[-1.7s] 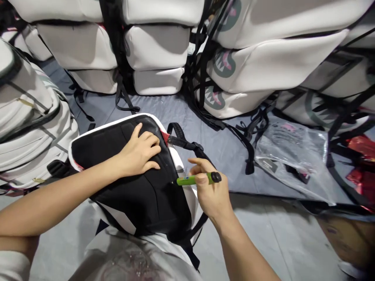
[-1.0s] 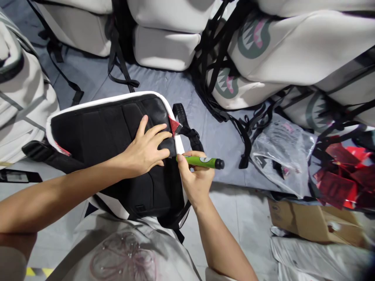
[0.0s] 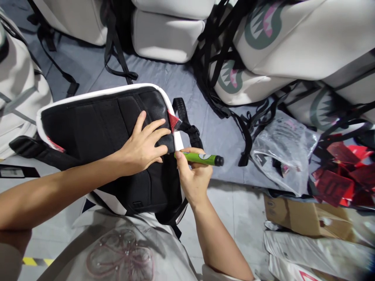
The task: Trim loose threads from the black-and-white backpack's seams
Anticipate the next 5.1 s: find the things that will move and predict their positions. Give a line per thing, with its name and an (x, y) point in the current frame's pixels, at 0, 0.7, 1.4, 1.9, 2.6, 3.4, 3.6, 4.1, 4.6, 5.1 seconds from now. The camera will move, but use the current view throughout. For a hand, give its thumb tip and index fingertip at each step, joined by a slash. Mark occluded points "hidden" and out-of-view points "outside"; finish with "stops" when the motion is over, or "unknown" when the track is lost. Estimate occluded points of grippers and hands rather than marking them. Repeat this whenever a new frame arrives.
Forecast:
black-and-white backpack: (121, 150) (121, 149) (127, 157) (102, 247) (136, 198) (146, 180) (144, 180) (143, 176) (141, 173) (137, 177)
green thread-burner pen: (200, 158) (201, 157) (221, 176) (221, 184) (220, 199) (186, 178) (183, 169) (175, 159) (165, 151) (159, 150)
left hand: (162, 156)/(162, 150) (163, 156)/(161, 151) (167, 161)/(164, 156) (160, 226)/(144, 227) (157, 150)/(164, 138) (148, 147)/(186, 97) (151, 141)/(182, 100) (150, 135)/(176, 99) (148, 132)/(163, 97) (146, 128)/(162, 100)
right hand: (177, 151)/(180, 154) (179, 151)/(181, 154) (196, 164)/(198, 161) unknown

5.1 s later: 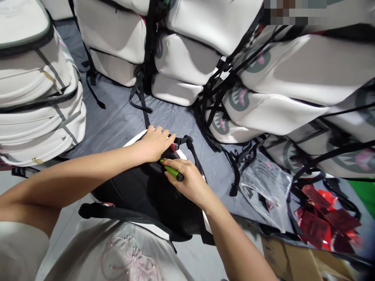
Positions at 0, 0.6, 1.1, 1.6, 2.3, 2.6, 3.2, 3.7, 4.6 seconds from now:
black-and-white backpack: (149, 191) (152, 191) (154, 192) (152, 191) (154, 191) (153, 191) (156, 192) (161, 195) (168, 193)
green thread-burner pen: (172, 171) (175, 174) (174, 173) (174, 171) (174, 172) (170, 170) (165, 169) (167, 170) (160, 168)
left hand: (161, 153)/(175, 135) (160, 151)/(173, 136) (161, 152)/(172, 138) (161, 151)/(172, 137) (160, 151)/(173, 137) (160, 152)/(172, 137) (149, 160)/(173, 128) (146, 148)/(172, 131) (142, 145)/(167, 124)
right hand: (168, 173)/(159, 166) (167, 169)/(164, 164) (169, 166)/(166, 167) (168, 169)/(164, 163) (168, 171)/(164, 163) (167, 171)/(163, 163) (161, 168)/(158, 160) (160, 169)/(158, 161) (153, 168)/(153, 158)

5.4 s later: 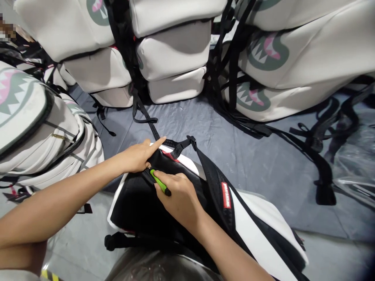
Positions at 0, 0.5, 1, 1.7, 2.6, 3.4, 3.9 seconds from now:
black-and-white backpack: (196, 215) (194, 213) (194, 213) (192, 209) stops
green thread-burner pen: (159, 182) (160, 180) (160, 179) (162, 178) (156, 170) (156, 171) (159, 174)

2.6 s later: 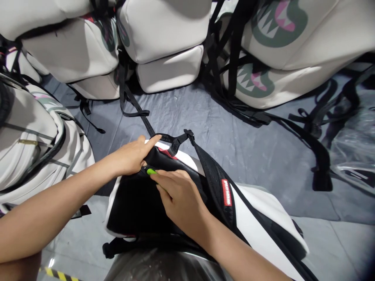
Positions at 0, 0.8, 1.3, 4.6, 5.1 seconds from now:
black-and-white backpack: (198, 212) (196, 213) (195, 212) (171, 195) (172, 192)
left hand: (143, 160)/(159, 137) (143, 160)/(159, 137) (143, 160)/(159, 137) (150, 173)/(167, 139) (149, 173)/(167, 138)

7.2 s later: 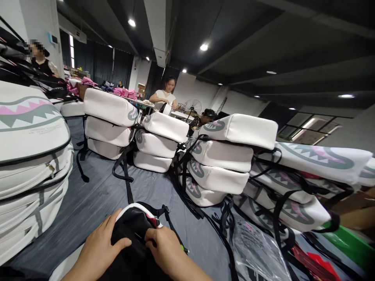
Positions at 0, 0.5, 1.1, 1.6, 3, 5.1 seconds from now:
black-and-white backpack: (134, 254) (132, 250) (132, 249) (133, 249) (128, 239) (124, 237)
green thread-burner pen: (185, 250) (177, 245) (172, 239) (169, 237) hidden hidden
left hand: (123, 236)/(120, 211) (119, 242)/(121, 212) (119, 242)/(121, 212) (117, 244)/(120, 213) (113, 243)/(120, 212) (110, 242)/(122, 216)
right hand: (151, 243)/(145, 244) (148, 243)/(142, 245) (147, 247)/(143, 246) (139, 235)/(133, 227) (127, 226)/(123, 229) (123, 234)/(117, 237)

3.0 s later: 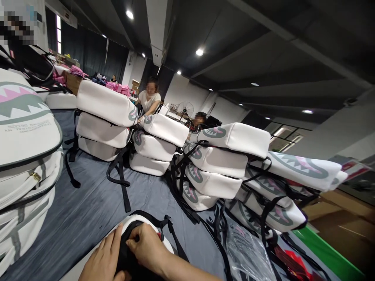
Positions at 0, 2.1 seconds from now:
left hand: (110, 263)/(120, 227) (109, 265)/(125, 235)
right hand: (129, 245)/(125, 248) (126, 257)/(119, 260)

